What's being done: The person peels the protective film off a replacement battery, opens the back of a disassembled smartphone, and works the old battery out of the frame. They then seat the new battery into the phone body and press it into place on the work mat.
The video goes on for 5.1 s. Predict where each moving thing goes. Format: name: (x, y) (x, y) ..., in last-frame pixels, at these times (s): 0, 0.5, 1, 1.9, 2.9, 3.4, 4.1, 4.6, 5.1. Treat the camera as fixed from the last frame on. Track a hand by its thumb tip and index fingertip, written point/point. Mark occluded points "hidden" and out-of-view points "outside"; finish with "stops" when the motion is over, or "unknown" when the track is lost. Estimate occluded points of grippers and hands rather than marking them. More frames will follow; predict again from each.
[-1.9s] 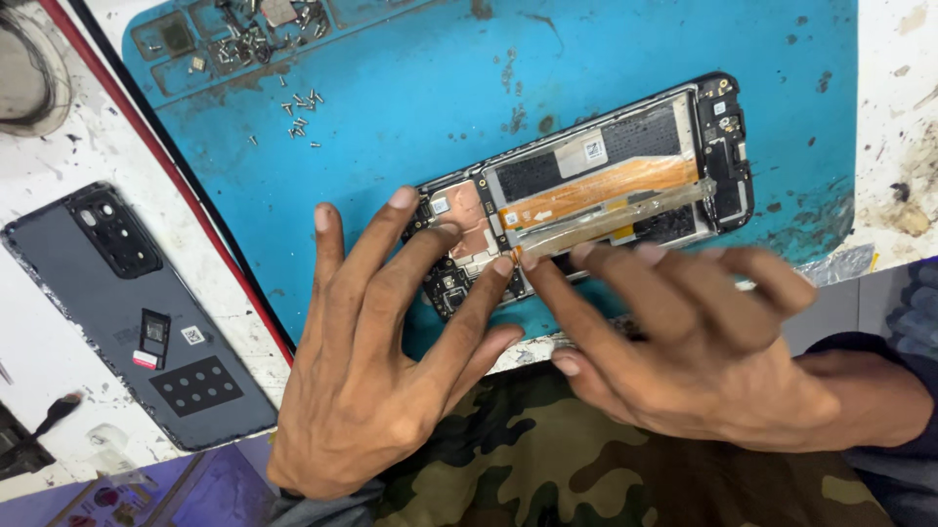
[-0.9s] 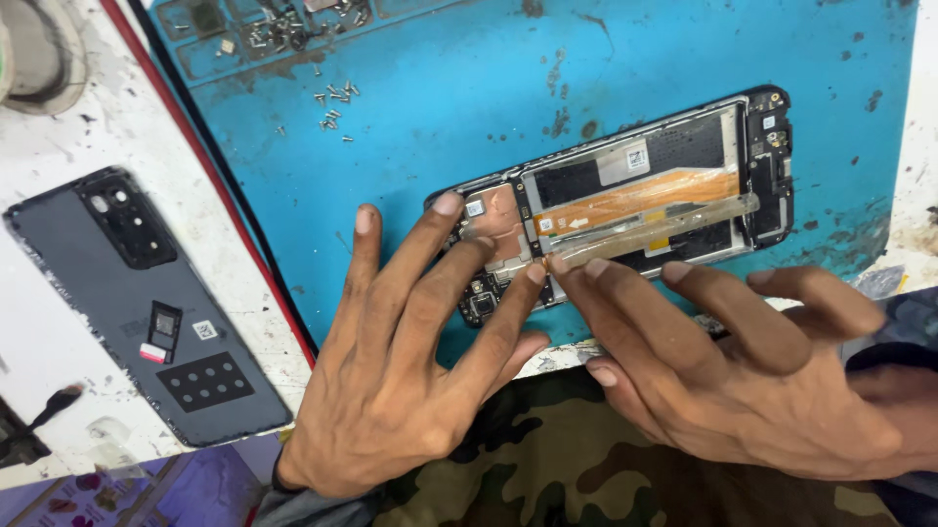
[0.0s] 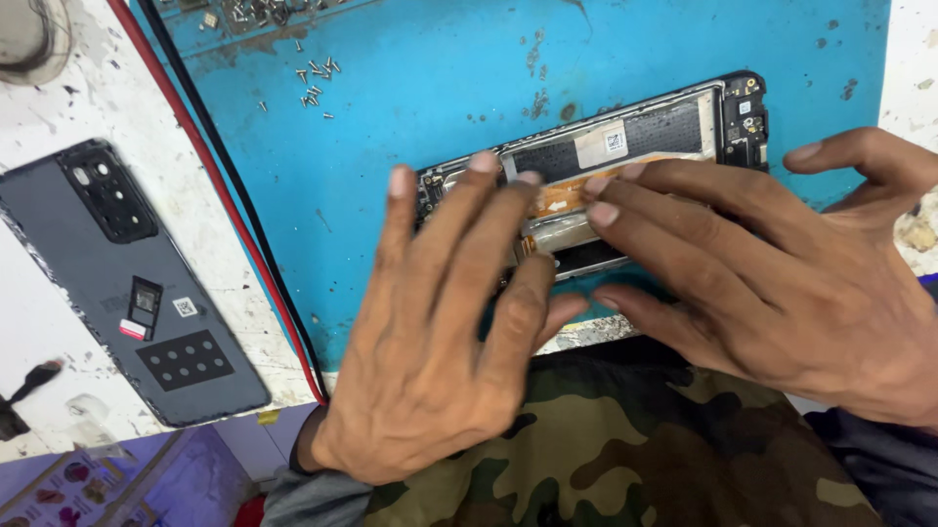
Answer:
opened smartphone body: (594, 187) (596, 179) (603, 186) (632, 214) (633, 187) (642, 200) (632, 215) (653, 221) (630, 200)
left hand: (578, 306)/(534, 250) (601, 287)/(595, 252) (603, 305)/(619, 259) (588, 357)/(618, 211) (610, 327)/(654, 273) (575, 327)/(623, 204) (521, 327)/(576, 238) (572, 356)/(610, 231) (627, 288)/(653, 184)
right hand: (629, 300)/(620, 216) (703, 288)/(628, 238) (656, 285)/(630, 222) (649, 336)/(620, 150) (702, 341)/(702, 253) (651, 363)/(668, 173) (632, 360)/(648, 189) (668, 320)/(690, 147) (699, 231)/(725, 41)

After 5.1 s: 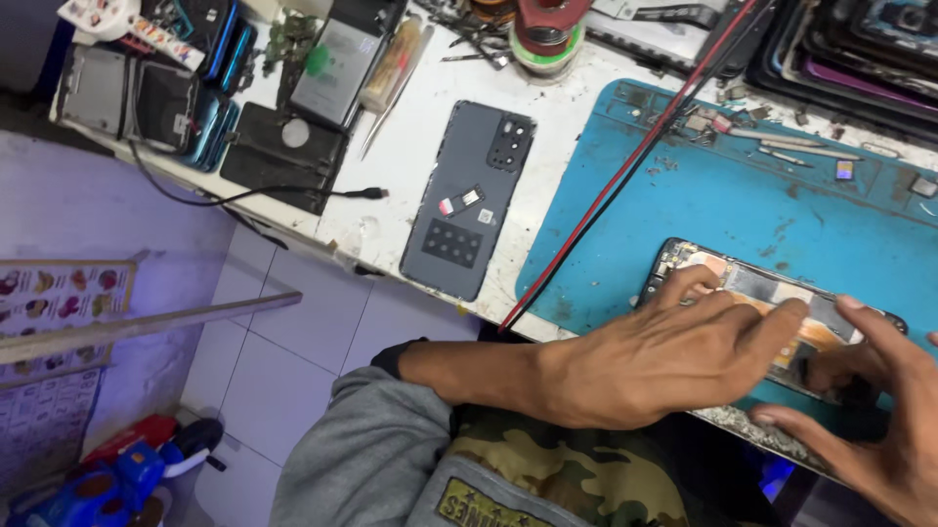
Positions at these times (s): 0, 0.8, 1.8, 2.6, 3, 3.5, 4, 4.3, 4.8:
grey phone battery with green tab: (334, 70) (334, 70) (360, 64) (258, 46) (753, 302) outside (904, 335) (772, 330) (769, 338)
opened smartphone body: (769, 322) (768, 329) (794, 346) (794, 346) (794, 346) (794, 346) (744, 350) (724, 334) (723, 329)
left hand: (737, 370)/(805, 305) (707, 378)/(802, 313) (333, 79)/(301, 73) (203, 62)/(206, 75) (641, 261)/(626, 244) (833, 503)/(869, 389) (705, 387)/(717, 366) (693, 387)/(697, 354) (677, 374)/(690, 349)
right hand: (764, 415)/(849, 300) (749, 421)/(832, 301) outside unknown

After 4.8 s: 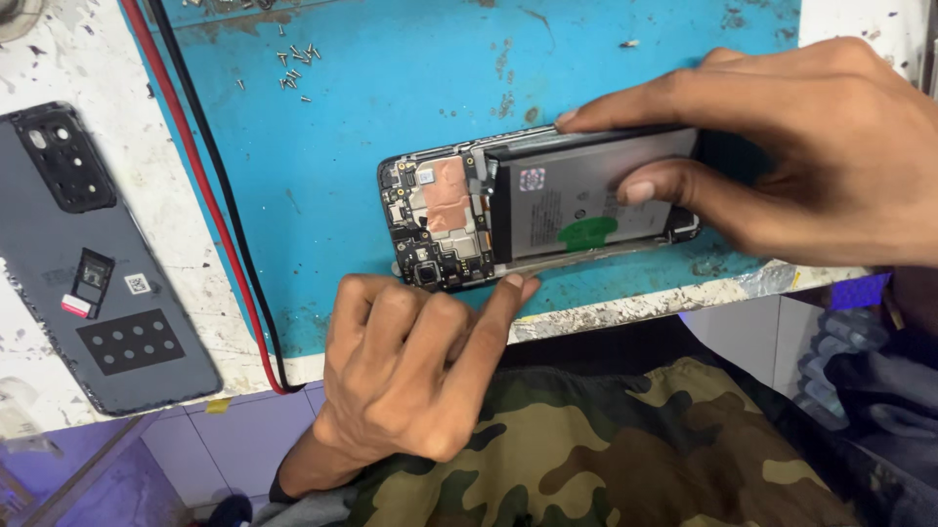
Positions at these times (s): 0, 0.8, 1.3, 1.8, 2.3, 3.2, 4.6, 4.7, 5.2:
grey phone battery with green tab: (589, 196) (601, 200) (588, 202) (595, 199) (596, 197) (610, 211) (598, 192) (597, 189) (591, 179)
opened smartphone body: (542, 205) (540, 194) (538, 195) (540, 189) (542, 189) (552, 201) (539, 198) (543, 195) (545, 180)
left hand: (516, 304)/(510, 273) (492, 293)/(426, 173) (490, 290)/(422, 183) (497, 285)/(426, 175) (495, 282)/(428, 175) (528, 282)/(556, 189) (523, 282)/(561, 182) (524, 277)/(560, 179) (532, 266)/(548, 175)
right hand: (649, 194)/(595, 130) (652, 197)/(602, 136) (648, 206)/(592, 147) (647, 201)/(594, 141) (635, 198)/(581, 129) (758, 133)/(714, 116) (728, 244)/(698, 208) (706, 264)/(701, 199) (716, 89)/(662, 84)

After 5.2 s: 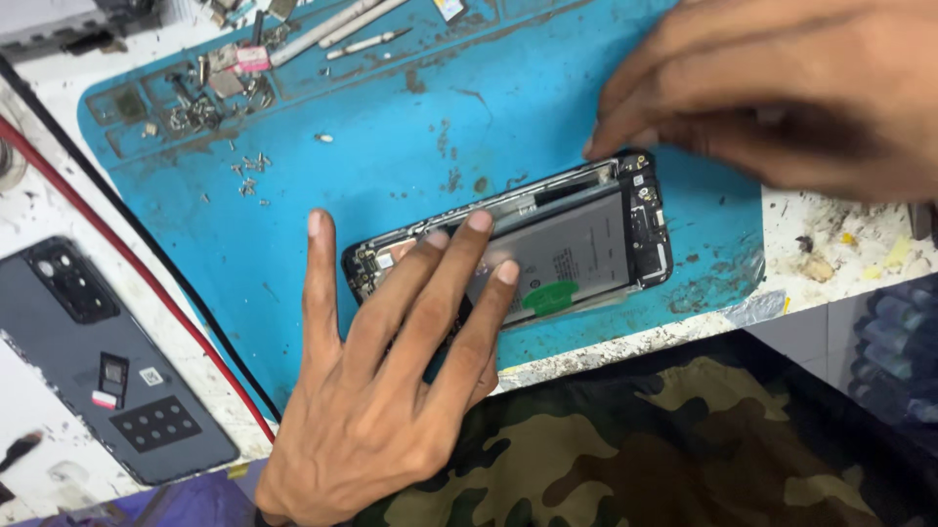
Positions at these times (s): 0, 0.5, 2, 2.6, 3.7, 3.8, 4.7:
grey phone battery with green tab: (545, 258) (544, 266) (569, 264) (564, 268) (550, 261) stops
opened smartphone body: (507, 252) (507, 259) (519, 267) (513, 267) (519, 266) (521, 267) (518, 273)
left hand: (499, 345)/(499, 262) (493, 343)/(499, 277) (498, 346)/(502, 283) (494, 350)/(495, 272) (492, 349)/(500, 264) (490, 353)/(502, 269) (490, 352)/(513, 272)
right hand: (666, 150)/(608, 152) (593, 215)/(529, 152) (632, 242)/(596, 189) (644, 262)/(580, 209) (586, 187)/(580, 172) (584, 188)/(575, 173) (559, 169)/(569, 162)

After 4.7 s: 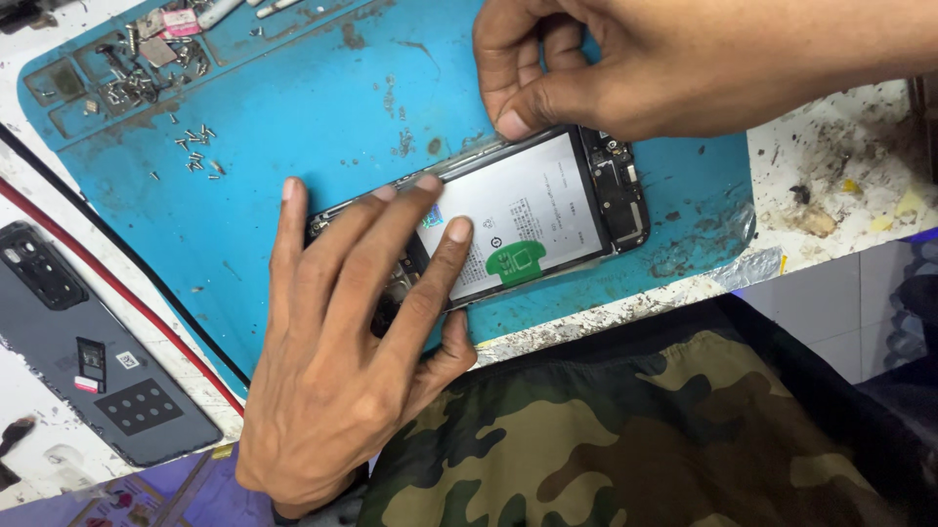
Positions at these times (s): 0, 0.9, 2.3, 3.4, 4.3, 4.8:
grey phone battery with green tab: (506, 217) (517, 208) (511, 206) (490, 212) (482, 196) (446, 220)
opened smartphone body: (476, 227) (489, 210) (482, 212) (463, 214) (453, 211) (425, 225)
left hand: (452, 312)/(462, 222) (435, 327)/(414, 234) (493, 315)/(455, 273) (467, 287)/(441, 273) (553, 325)/(463, 198) (477, 405)/(385, 274)
right hand: (515, 111)/(529, 106) (597, 151)/(570, 82) (626, 293)/(592, 256) (573, 291)/(588, 221) (538, 259)/(493, 133) (469, 256)/(409, 182)

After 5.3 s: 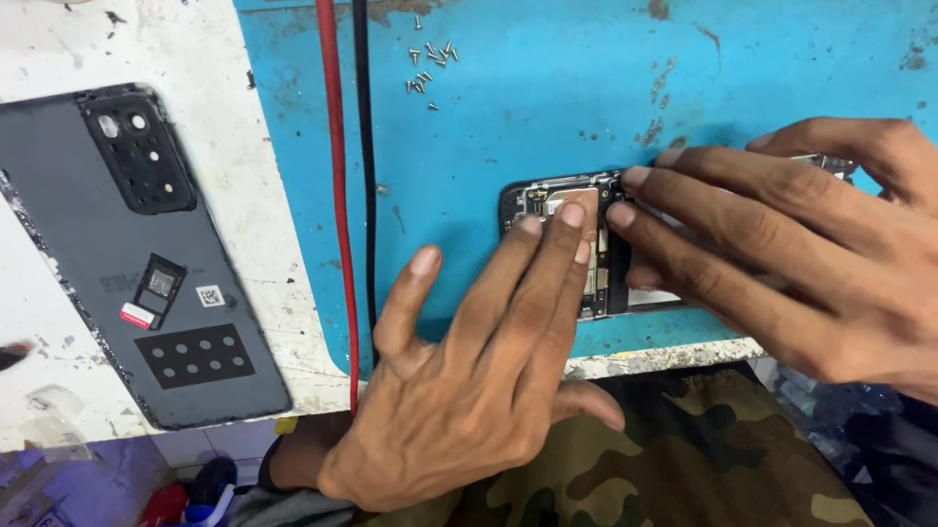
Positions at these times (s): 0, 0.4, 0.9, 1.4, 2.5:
grey phone battery with green tab: (696, 246) (688, 233) (697, 219) (715, 212) (712, 229)
opened smartphone body: (674, 242) (674, 230) (667, 216) (672, 216) (672, 236)
left hand: (638, 413)/(559, 254) (645, 397)/(567, 255) (627, 373)/(565, 235) (619, 363)/(558, 241) (628, 408)/(559, 270)
right hand: (655, 274)/(616, 215) (652, 283)/(628, 216) (638, 291)/(609, 210) (652, 291)/(611, 227) (656, 318)/(625, 268)

